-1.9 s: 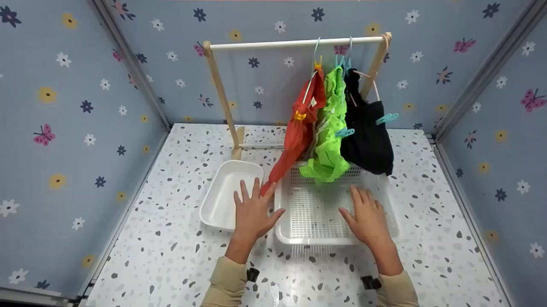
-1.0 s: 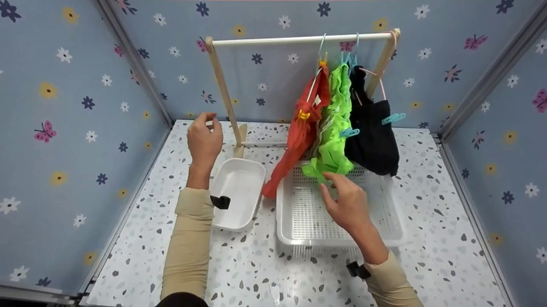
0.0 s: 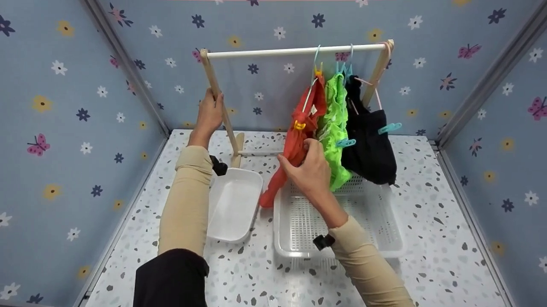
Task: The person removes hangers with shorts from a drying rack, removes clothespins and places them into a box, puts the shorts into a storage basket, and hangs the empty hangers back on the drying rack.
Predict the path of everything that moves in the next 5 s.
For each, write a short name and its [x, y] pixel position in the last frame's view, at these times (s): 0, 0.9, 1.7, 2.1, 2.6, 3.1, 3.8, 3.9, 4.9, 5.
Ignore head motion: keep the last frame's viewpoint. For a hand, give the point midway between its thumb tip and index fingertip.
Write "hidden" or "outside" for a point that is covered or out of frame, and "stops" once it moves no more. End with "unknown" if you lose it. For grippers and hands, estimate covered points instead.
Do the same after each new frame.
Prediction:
red shorts: [297, 141] [295, 153] [314, 168] [327, 179] [329, 186] [328, 190] [339, 204] [341, 206] [346, 217] [346, 218]
mint green wire hanger: [312, 87] [308, 91] [309, 95] [332, 119] [340, 130] [343, 142] [342, 168] [343, 169] [341, 181] [342, 183]
yellow clothespin: [319, 72] [303, 71] [275, 73] [273, 100] [276, 115] [276, 133] [287, 173] [291, 172] [297, 186] [296, 188]
yellow clothespin: [299, 125] [311, 121] [346, 137] [392, 154] [409, 159] [409, 161] [405, 170] [405, 171] [399, 184] [398, 186]
left hand: [216, 89] [218, 91] [217, 91] [217, 91] [202, 93] [226, 134] [243, 166] [247, 170] [277, 183] [280, 184]
right hand: [287, 145] [300, 129] [335, 150] [381, 166] [398, 166] [399, 168] [406, 174] [408, 174] [403, 190] [402, 192]

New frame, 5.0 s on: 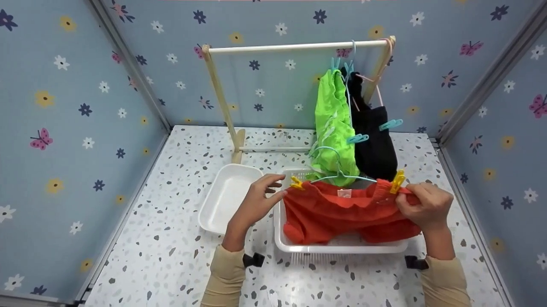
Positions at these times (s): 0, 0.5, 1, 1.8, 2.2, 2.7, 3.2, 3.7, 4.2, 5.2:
mint green wire hanger: [342, 179] [341, 182] [340, 187] [342, 186] [344, 186] [343, 187] [341, 187] [338, 188] [338, 188] [317, 187]
yellow clothespin: [297, 183] [296, 187] [296, 192] [290, 191] [272, 187] [243, 189] [234, 189] [231, 200] hidden hidden
yellow clothespin: [397, 182] [398, 186] [396, 187] [398, 189] [396, 191] [394, 192] [392, 193] [389, 193] [390, 193] [362, 190]
left hand: [281, 180] [288, 180] [289, 187] [279, 185] [260, 181] [234, 184] [227, 184] [225, 184] [228, 183] [246, 174]
right hand: [401, 188] [402, 192] [400, 193] [402, 195] [401, 197] [399, 198] [397, 200] [395, 200] [395, 200] [388, 198]

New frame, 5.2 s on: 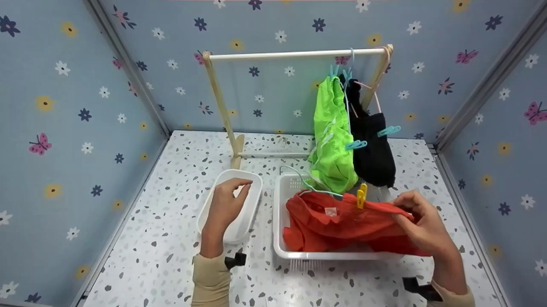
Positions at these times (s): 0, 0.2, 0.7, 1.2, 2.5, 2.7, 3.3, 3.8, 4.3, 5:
red shorts: [349, 225] [348, 224] [346, 222] [338, 221] [339, 222] [340, 222] [342, 222] [346, 222] [348, 224] [352, 225]
mint green wire hanger: [316, 193] [310, 194] [301, 196] [291, 196] [287, 199] [286, 200] [281, 200] [301, 198] [304, 196] [314, 193]
yellow clothespin: [362, 196] [355, 195] [340, 191] [325, 190] [323, 197] [324, 198] [321, 199] [298, 196] [252, 191] [226, 194]
left hand: [246, 180] [256, 179] [280, 185] [298, 188] [306, 192] [304, 192] [301, 192] [281, 189] [243, 185] [225, 186]
right hand: [387, 204] [383, 201] [368, 197] [350, 192] [343, 192] [344, 192] [355, 194] [366, 195] [372, 197] [379, 200]

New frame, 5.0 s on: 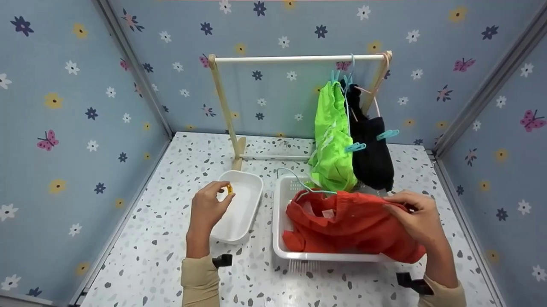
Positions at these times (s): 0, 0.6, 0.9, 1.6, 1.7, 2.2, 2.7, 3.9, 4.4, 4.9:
red shorts: [350, 224] [351, 223] [350, 223] [348, 223] [348, 223] [346, 223] [342, 217] [330, 211] [334, 216] [325, 220]
mint green wire hanger: [314, 193] [325, 190] [327, 189] [331, 187] [331, 186] [329, 186] [331, 180] [323, 175] [320, 179] [312, 186]
yellow clothespin: [229, 189] [225, 195] [239, 200] stops
left hand: [226, 185] [222, 191] [218, 190] [220, 191] [222, 190] [232, 190] [246, 189] [266, 178] [273, 182] [276, 186]
right hand: [377, 200] [384, 197] [385, 199] [382, 196] [382, 195] [378, 193] [392, 190] [384, 185] [373, 186] [359, 189]

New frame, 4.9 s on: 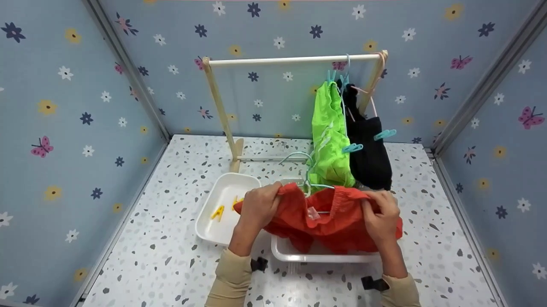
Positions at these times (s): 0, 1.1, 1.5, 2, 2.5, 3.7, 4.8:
mint green wire hanger: [309, 188] [310, 197] [309, 197] [310, 197] [312, 197] [315, 191] [327, 199]
left hand: [273, 188] [271, 194] [268, 195] [268, 197] [270, 196] [276, 191] [290, 193]
right hand: [357, 190] [346, 199] [361, 201] [375, 210] [376, 214] [378, 212] [366, 206]

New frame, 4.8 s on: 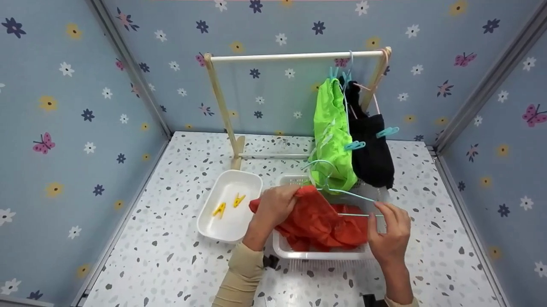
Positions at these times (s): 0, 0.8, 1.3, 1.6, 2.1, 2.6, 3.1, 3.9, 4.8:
red shorts: [316, 222] [330, 224] [331, 225] [330, 226] [328, 225] stops
mint green wire hanger: [329, 196] [378, 206] [383, 209] [387, 210] [385, 210] [390, 212] [393, 213] [413, 218] [404, 219]
left hand: [292, 190] [328, 191] [325, 194] [319, 195] [312, 193] [307, 192] [305, 195] [291, 197] [291, 200]
right hand: [368, 204] [365, 196] [370, 196] [376, 197] [377, 200] [381, 201] [385, 201] [409, 204] [404, 206]

